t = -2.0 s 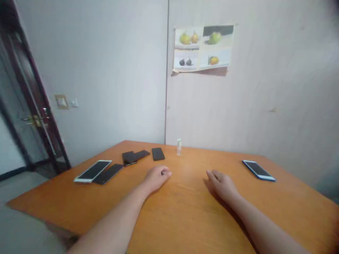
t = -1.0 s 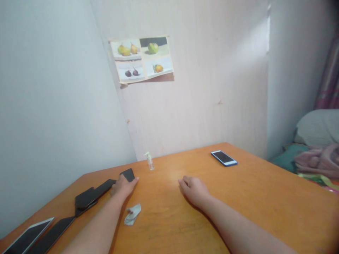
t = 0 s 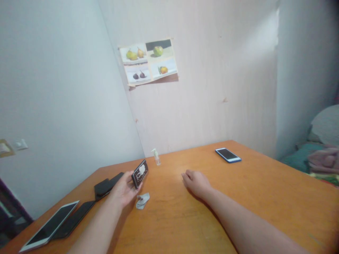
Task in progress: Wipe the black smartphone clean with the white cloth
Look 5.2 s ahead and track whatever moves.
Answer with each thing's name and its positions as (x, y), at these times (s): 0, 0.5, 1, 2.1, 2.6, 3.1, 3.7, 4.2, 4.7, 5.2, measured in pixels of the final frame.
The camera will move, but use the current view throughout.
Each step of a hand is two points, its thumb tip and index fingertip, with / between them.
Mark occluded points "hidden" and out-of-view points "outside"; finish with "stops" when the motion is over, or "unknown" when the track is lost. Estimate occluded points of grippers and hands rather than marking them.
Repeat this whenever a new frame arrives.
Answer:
black smartphone: (139, 174) (175, 178) (168, 189) (160, 196) (161, 200) (159, 201) (161, 201) (163, 199) (167, 194) (153, 187)
black phone case: (140, 174) (176, 178) (168, 190) (161, 195) (162, 199) (160, 199) (162, 197) (164, 194) (168, 186) (176, 186)
left hand: (133, 172)/(135, 175) (177, 187)/(165, 175) (159, 174)/(163, 172) (154, 176)/(161, 181) (154, 177)/(158, 182) (154, 175)/(154, 179) (155, 177)/(155, 178) (151, 174)/(155, 174) (158, 175)/(160, 172) (141, 171)/(143, 174)
right hand: (183, 174)/(187, 182) (181, 168)/(177, 174) (174, 177)/(169, 177) (174, 173)/(170, 179) (175, 177)/(172, 182) (171, 180)/(170, 185) (172, 176)/(170, 181) (173, 171)/(169, 177) (176, 170)/(173, 173) (179, 172)/(182, 177)

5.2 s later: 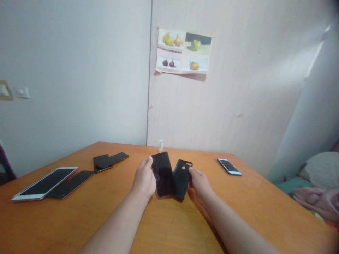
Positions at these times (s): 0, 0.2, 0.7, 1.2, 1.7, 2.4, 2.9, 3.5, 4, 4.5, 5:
black smartphone: (163, 174) (160, 174) (167, 180) (182, 180) (189, 176) (182, 187) (179, 190) (177, 194) (177, 194) (178, 187) (177, 189)
black phone case: (182, 180) (178, 177) (177, 170) (177, 170) (169, 171) (155, 169) stops
small white cloth: (143, 186) (143, 186) (143, 186) (143, 186) (143, 186) (156, 188) (166, 190) (177, 183) (183, 178) (189, 177) (189, 179)
left hand: (154, 156)/(154, 160) (149, 156)/(151, 158) (157, 160)/(158, 162) (170, 166)/(171, 167) (170, 179)/(163, 167) (150, 184)/(152, 182) (163, 183)/(166, 182) (174, 176)/(170, 172) (179, 175)/(177, 174) (179, 202)/(181, 182) (172, 177)/(169, 169)
right hand: (188, 168)/(188, 174) (184, 170)/(185, 172) (183, 168)/(178, 173) (187, 168)/(184, 174) (195, 167)/(192, 171) (186, 176)/(189, 184) (184, 184)/(183, 183) (181, 177)/(178, 178) (179, 179)/(176, 179) (186, 173)/(185, 177) (189, 174)/(188, 178)

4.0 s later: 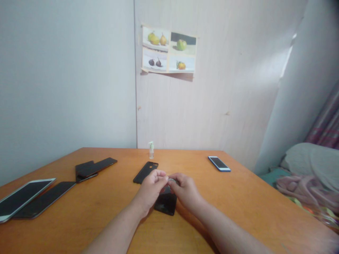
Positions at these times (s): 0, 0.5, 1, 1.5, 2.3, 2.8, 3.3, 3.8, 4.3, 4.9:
black smartphone: (167, 198) (169, 190) (167, 192) (164, 193) (165, 188) (165, 188) (165, 188) (165, 188) (165, 188) (165, 194)
small white cloth: (169, 182) (176, 179) (178, 179) (175, 182) (157, 197) (153, 199) (163, 187) (160, 189) (162, 187) (167, 184)
left hand: (169, 177)/(167, 177) (170, 206)/(172, 184) (162, 180)/(159, 172) (165, 202)/(157, 182) (158, 203)/(155, 188) (158, 202)/(156, 185) (157, 189)/(150, 187) (161, 204)/(155, 191) (160, 204)/(157, 187) (165, 213)/(157, 179)
right hand: (169, 182)/(166, 182) (177, 175)/(176, 179) (180, 175)/(179, 179) (176, 181)/(177, 184) (166, 204)/(160, 193) (164, 205)/(158, 195) (171, 194)/(168, 185) (168, 194)/(165, 186) (168, 193)/(166, 185) (170, 188)/(170, 182)

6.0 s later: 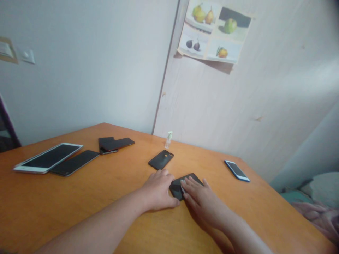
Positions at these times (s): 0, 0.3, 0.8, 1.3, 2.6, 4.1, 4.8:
small white cloth: (183, 188) (198, 183) (201, 184) (199, 189) (187, 185) hidden hidden
left hand: (179, 204)/(174, 186) (178, 203)/(174, 185) (178, 203)/(175, 185) (177, 203)/(175, 186) (180, 205)/(175, 187) (177, 206)/(175, 171) (177, 202)/(174, 169)
right hand: (187, 195)/(180, 184) (200, 183)/(198, 184) (203, 182)/(203, 186) (200, 186)/(200, 189) (190, 186)/(188, 188) (185, 187)/(180, 178) (182, 190)/(174, 180)

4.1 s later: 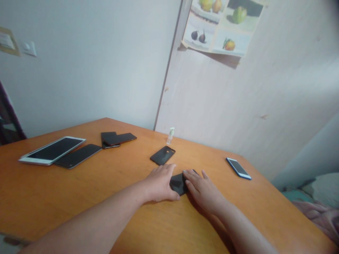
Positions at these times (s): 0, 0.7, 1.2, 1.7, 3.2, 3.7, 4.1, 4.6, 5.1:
small white cloth: hidden hidden hidden hidden (183, 188) (181, 178) (186, 184) (191, 183) (194, 185)
left hand: (178, 200)/(177, 166) (178, 197)/(176, 164) (178, 199)/(176, 166) (178, 199)/(177, 166) (178, 198)/(177, 169) (175, 194)/(176, 178) (180, 195)/(176, 180) stops
right hand: (187, 183)/(181, 174) (183, 185)/(176, 175) (186, 184)/(179, 176) (190, 180)/(187, 172) (189, 197)/(180, 189) (184, 185)/(179, 175) (186, 202)/(183, 187) (188, 198)/(189, 182) (189, 201)/(192, 184)

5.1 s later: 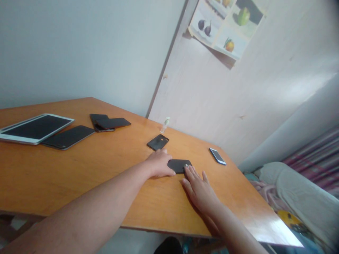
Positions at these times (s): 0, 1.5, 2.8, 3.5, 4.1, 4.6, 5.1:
small white cloth: (186, 168) hidden hidden (186, 166) (185, 166) (185, 165) (177, 164)

